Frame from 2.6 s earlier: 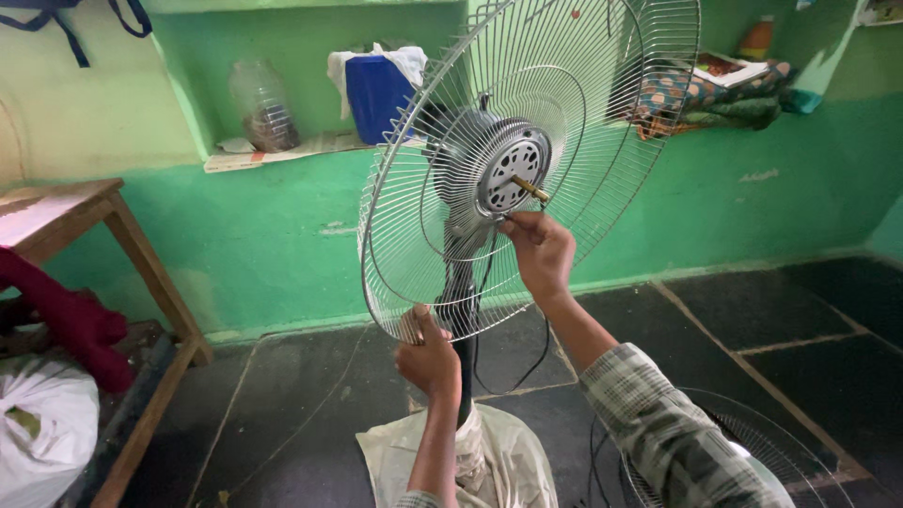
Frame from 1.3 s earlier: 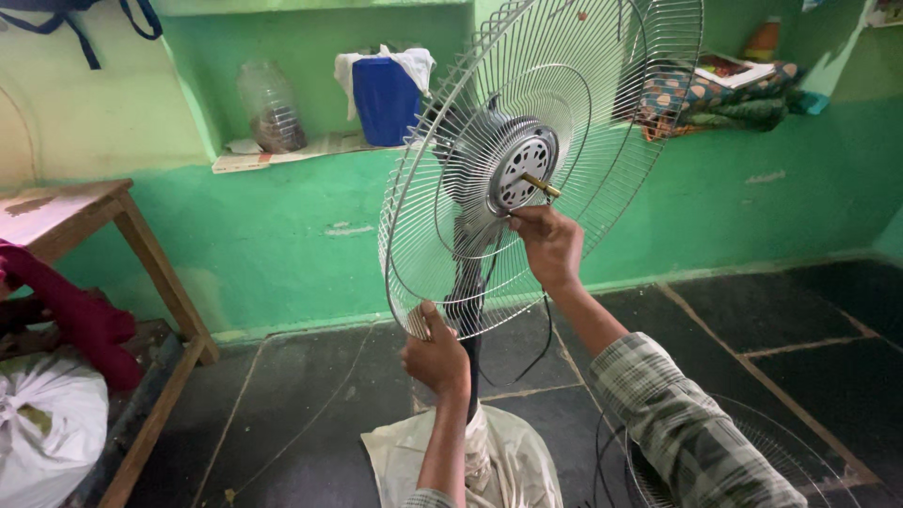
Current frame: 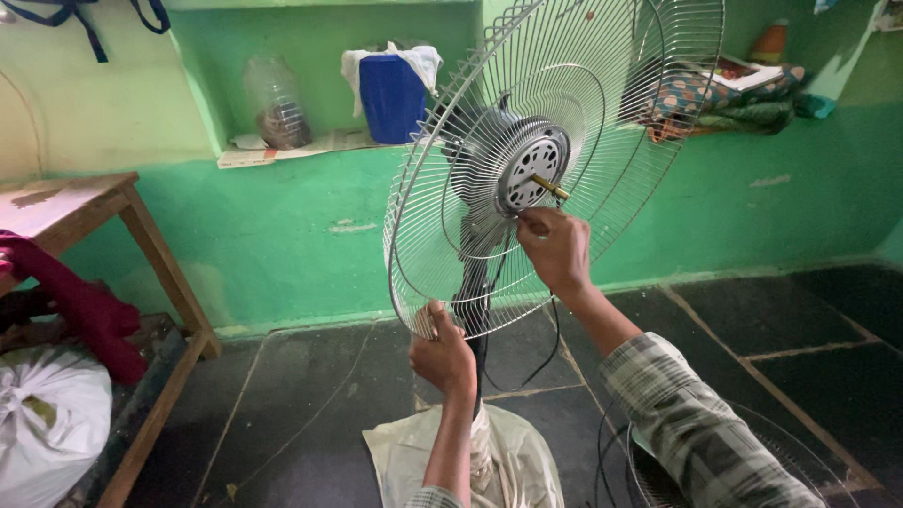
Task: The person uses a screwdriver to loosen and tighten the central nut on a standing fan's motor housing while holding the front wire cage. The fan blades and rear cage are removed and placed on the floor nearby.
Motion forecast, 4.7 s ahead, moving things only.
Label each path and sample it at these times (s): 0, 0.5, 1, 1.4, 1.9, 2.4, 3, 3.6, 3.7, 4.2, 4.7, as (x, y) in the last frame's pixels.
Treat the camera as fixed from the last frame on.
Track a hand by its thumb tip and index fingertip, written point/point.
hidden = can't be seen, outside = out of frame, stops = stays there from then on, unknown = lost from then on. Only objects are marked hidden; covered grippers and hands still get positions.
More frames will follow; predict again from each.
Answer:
small dark screw: (518, 214) (521, 212) (521, 213) (518, 216) (524, 214) (519, 264) (589, 325) (611, 370) (616, 375) (632, 356) (595, 284)
left hand: (435, 302)/(446, 318) (436, 300)/(450, 319) (435, 302)/(443, 315) (436, 299)/(445, 312) (438, 300)/(446, 314) (437, 302)/(444, 316) (483, 337)/(501, 353) (594, 366)/(604, 373) (607, 363)/(611, 372) (618, 344)/(622, 353) (550, 290)/(540, 283)
right hand: (522, 223)/(521, 212) (526, 215)/(524, 209) (526, 210)/(524, 226) (525, 219)/(520, 217) (529, 215)/(523, 223) (533, 265)/(523, 273) (601, 340)/(591, 328) (625, 395)/(633, 373) (630, 405)/(633, 380) (647, 380)/(656, 362) (605, 296)/(606, 283)

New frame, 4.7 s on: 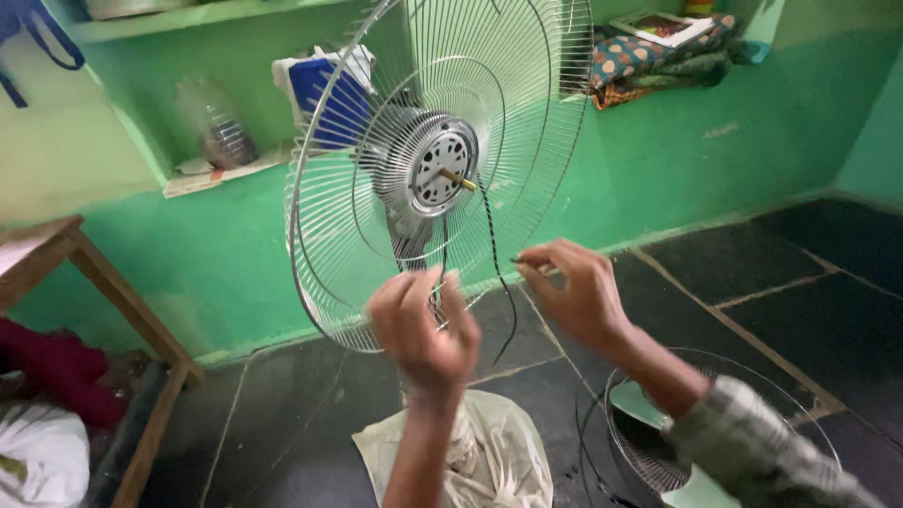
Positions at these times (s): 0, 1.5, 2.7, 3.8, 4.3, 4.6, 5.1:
silver wire fan cage: (439, 167) (427, 152) (421, 144) (419, 150) stops
small dark screw: (515, 260) (471, 152) (473, 149) (473, 152) (470, 148) stops
left hand: (451, 276)/(437, 270) (294, 277)/(292, 267) (307, 277)/(300, 266) stops
right hand: (525, 270)/(525, 257) (479, 159)/(479, 149) (479, 154)/(480, 146) (480, 151)/(478, 150) (473, 156)/(476, 148) (477, 151)/(478, 145) (474, 137)/(474, 166)

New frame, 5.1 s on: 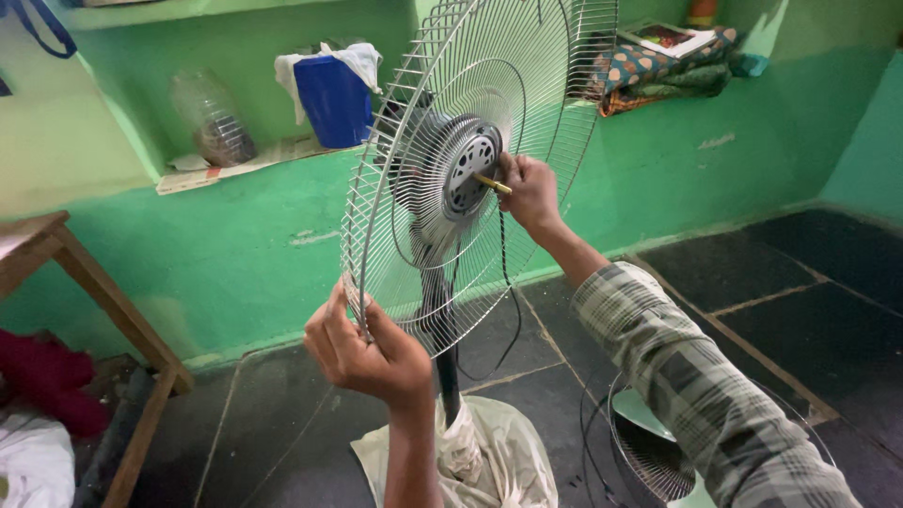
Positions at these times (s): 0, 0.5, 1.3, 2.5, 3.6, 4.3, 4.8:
silver wire fan cage: (473, 171) (476, 169) (474, 181) (457, 220) (447, 219) stops
right hand: (501, 154)/(500, 182) (506, 164)/(512, 174) (504, 161)/(513, 176) (512, 172)/(518, 171) (512, 154)/(504, 176) (520, 160)/(513, 182) (510, 165)/(516, 167)

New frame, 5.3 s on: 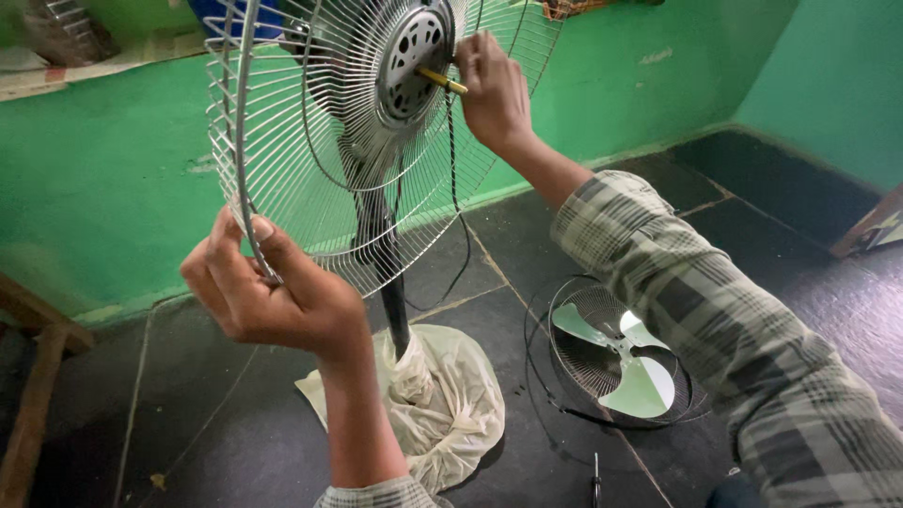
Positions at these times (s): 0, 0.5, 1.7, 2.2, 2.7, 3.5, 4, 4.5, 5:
silver wire fan cage: (378, 120) (387, 112) (376, 120) (372, 120) (380, 125) (352, 203) stops
left hand: (249, 219)/(245, 201) (256, 212)/(238, 195) (257, 219)/(245, 201) (253, 220)/(249, 201) (260, 219)/(242, 195) (406, 291)/(385, 275) (534, 394)/(533, 383) (523, 394)/(523, 393) (549, 365)/(545, 366)
right hand: (466, 38)/(461, 55) (453, 50)/(448, 75) (460, 38)/(450, 75) (450, 46)/(459, 42) (449, 42)/(453, 48) (547, 245)/(523, 262) (593, 256)/(586, 268) (563, 273)/(563, 280) (521, 284)/(521, 282)

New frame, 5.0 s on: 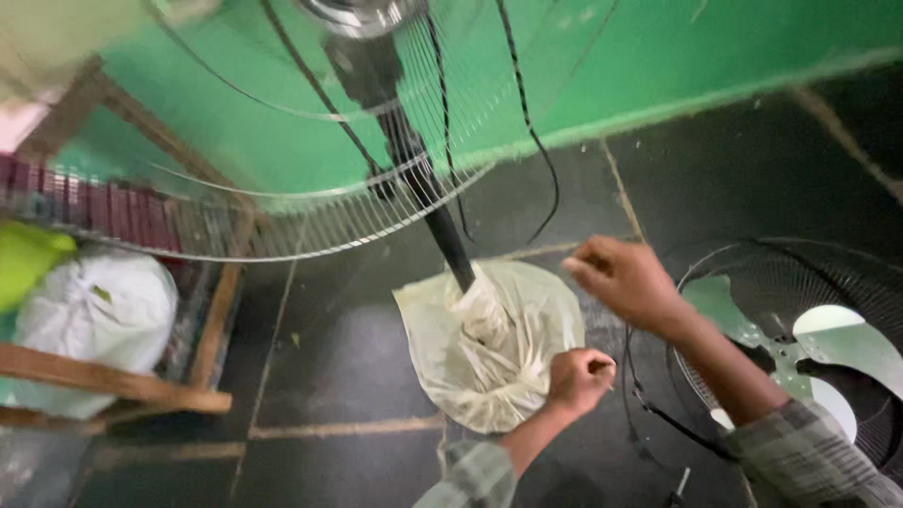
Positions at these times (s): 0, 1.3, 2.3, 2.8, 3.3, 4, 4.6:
silver wire fan cage: (310, 113) (310, 113) outside outside outside outside outside
small dark screw: (598, 368) (463, 438) (411, 91) (397, 23) (395, 11) outside (384, 3)
left hand: (615, 367)/(613, 365) (448, 457)/(464, 441) (214, 215)/(182, 189) (199, 202)/(209, 183) (201, 207)/(211, 192) (196, 203)/(207, 192) (191, 205)/(197, 187)
right hand: (569, 267)/(575, 264) outside/(454, 488) (408, 104)/(418, 87) (393, 32)/(396, 22) (385, 18)/(392, 4) (377, 8)/outside (368, 6)/outside

